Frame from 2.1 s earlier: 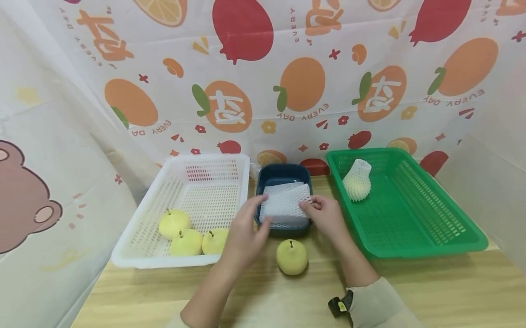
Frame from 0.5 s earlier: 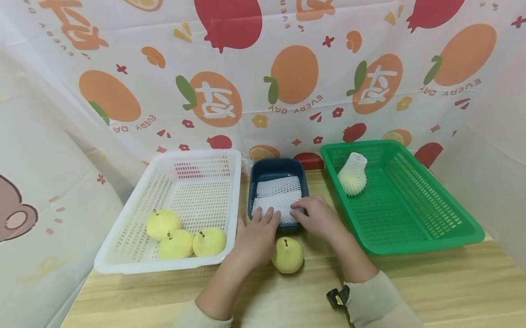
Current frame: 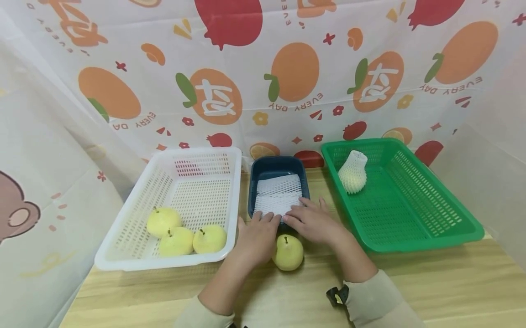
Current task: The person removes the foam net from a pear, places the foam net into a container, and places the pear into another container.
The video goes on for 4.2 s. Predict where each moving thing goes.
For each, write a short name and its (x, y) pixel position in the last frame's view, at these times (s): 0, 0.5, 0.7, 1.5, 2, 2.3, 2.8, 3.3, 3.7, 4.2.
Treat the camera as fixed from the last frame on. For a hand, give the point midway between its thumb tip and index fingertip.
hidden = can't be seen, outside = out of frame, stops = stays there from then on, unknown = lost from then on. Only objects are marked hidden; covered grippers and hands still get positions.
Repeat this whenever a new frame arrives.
yellow pear: (288, 252) (288, 252) (287, 255) (290, 241) (279, 229) (266, 211) (267, 211) (230, 205) (201, 203) (194, 214)
left hand: (263, 227) (265, 223) (264, 226) (290, 239) (276, 227) (257, 203) (258, 202) (223, 198) (193, 205) (186, 216)
right hand: (271, 218) (271, 234) (271, 246) (276, 230) (270, 223) (259, 209) (250, 214) (210, 206) (182, 205) (178, 215)

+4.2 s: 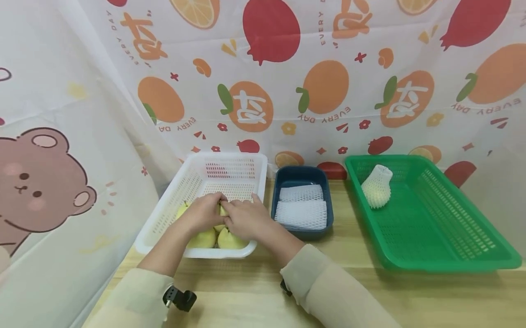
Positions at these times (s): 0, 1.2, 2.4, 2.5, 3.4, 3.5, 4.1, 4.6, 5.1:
yellow pear: (376, 193) (376, 193) (380, 191) (380, 191) (380, 193) (383, 191) (378, 190) (327, 242) (310, 259)
white foam net: (377, 186) (377, 186) (380, 185) (379, 185) (379, 187) (382, 185) (378, 183) (327, 233) (310, 249)
left hand: (214, 212) (216, 204) (369, 215) (369, 216) (370, 220) (371, 219) (348, 194) (324, 229) (301, 244)
right hand: (208, 209) (262, 174) (366, 172) (365, 170) (366, 174) (370, 172) (370, 168) (321, 221) (299, 235)

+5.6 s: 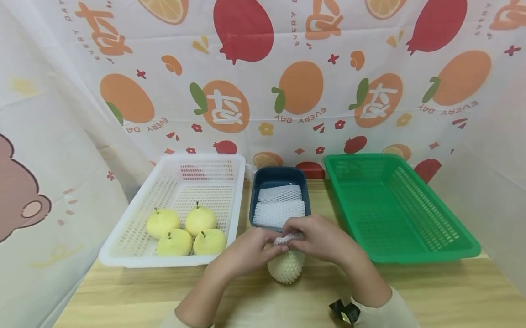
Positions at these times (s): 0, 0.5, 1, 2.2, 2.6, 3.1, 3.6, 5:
white foam net: (285, 256) (283, 257) (282, 256) (284, 251) (284, 250) (285, 245) (285, 243) (274, 225)
left hand: (275, 250) (272, 251) (265, 252) (265, 251) (262, 253) (265, 248) (266, 244) (260, 215)
right hand: (271, 243) (269, 242) (276, 249) (278, 248) (279, 252) (269, 244) (268, 240) (265, 237)

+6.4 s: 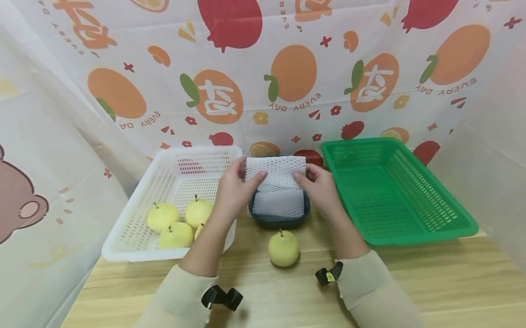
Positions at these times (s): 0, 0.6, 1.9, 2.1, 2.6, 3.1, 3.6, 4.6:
white foam net: (276, 172) (281, 178) (279, 188) stops
left hand: (245, 166) (256, 188) (269, 203) stops
right hand: (280, 172) (280, 173) (269, 194) (270, 194) (270, 195) (270, 196) (269, 196) (265, 238)

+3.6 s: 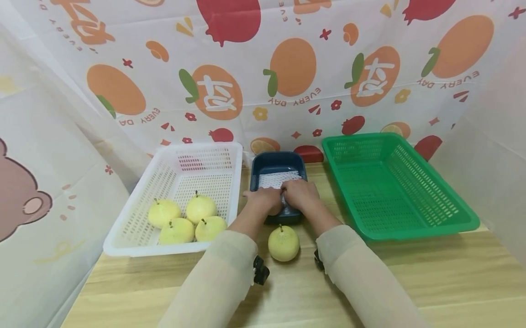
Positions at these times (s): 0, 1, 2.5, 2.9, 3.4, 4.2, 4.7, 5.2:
yellow pear: (284, 243) (283, 245) (289, 219) (285, 216) (283, 217) (278, 211) (259, 196) (240, 173)
left hand: (267, 199) (268, 202) (279, 199) (282, 204) (281, 204) (257, 192) (233, 174) (232, 165)
right hand: (269, 192) (265, 233) (275, 204) (270, 203) (265, 204) (258, 195) (231, 191) (224, 160)

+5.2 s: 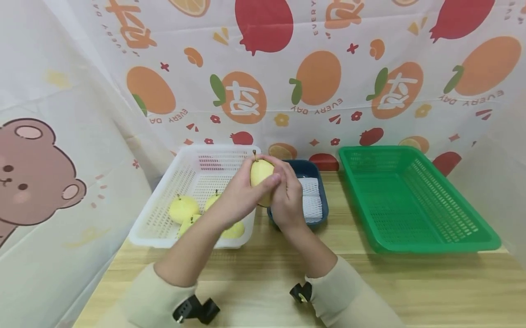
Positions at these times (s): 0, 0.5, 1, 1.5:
yellow pear: (262, 175) (230, 171) (201, 172) (205, 186)
left hand: (260, 167) (225, 172) (192, 170) (194, 186)
right hand: (253, 162) (221, 159) (196, 198) (196, 211)

